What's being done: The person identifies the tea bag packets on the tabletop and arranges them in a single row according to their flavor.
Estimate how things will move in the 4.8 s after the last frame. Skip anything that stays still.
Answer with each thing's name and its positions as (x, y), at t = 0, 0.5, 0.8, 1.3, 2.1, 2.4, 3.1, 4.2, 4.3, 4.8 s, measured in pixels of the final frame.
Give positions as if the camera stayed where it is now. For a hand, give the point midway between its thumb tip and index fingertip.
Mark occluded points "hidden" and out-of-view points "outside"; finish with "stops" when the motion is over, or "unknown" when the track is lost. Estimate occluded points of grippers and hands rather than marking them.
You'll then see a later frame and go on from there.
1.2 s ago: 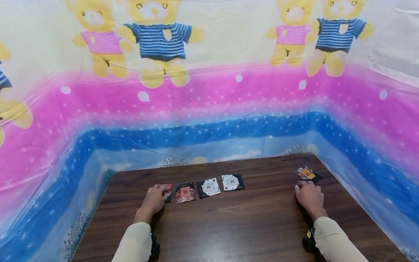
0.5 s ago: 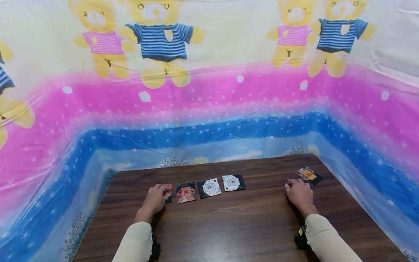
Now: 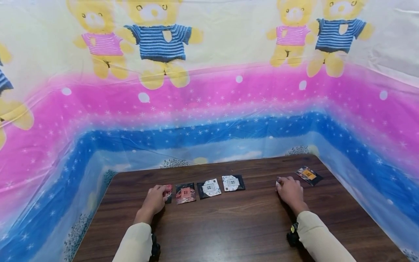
yellow and black tea bag packet: (286, 186) (279, 183) (275, 182) (264, 181) (256, 181) stops
yellow and black tea bag packet: (309, 175) (309, 175) (309, 175) (309, 175) (309, 175) (309, 175) (310, 174) (301, 178) (299, 178) (294, 177)
right hand: (271, 180) (264, 179) (259, 179) (250, 178) (243, 177) (254, 171) (292, 169) (287, 175) (285, 176) (280, 175)

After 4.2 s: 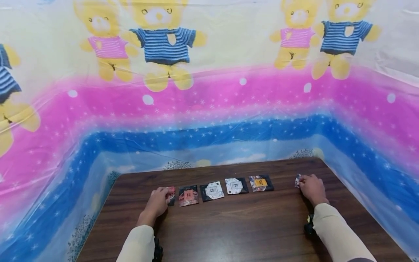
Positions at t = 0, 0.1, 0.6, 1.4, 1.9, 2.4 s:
yellow and black tea bag packet: (306, 181) (304, 181) (299, 180) (290, 180) (285, 181) (283, 181)
right hand: (291, 179) (290, 179) (284, 178) (275, 177) (271, 177) (270, 177)

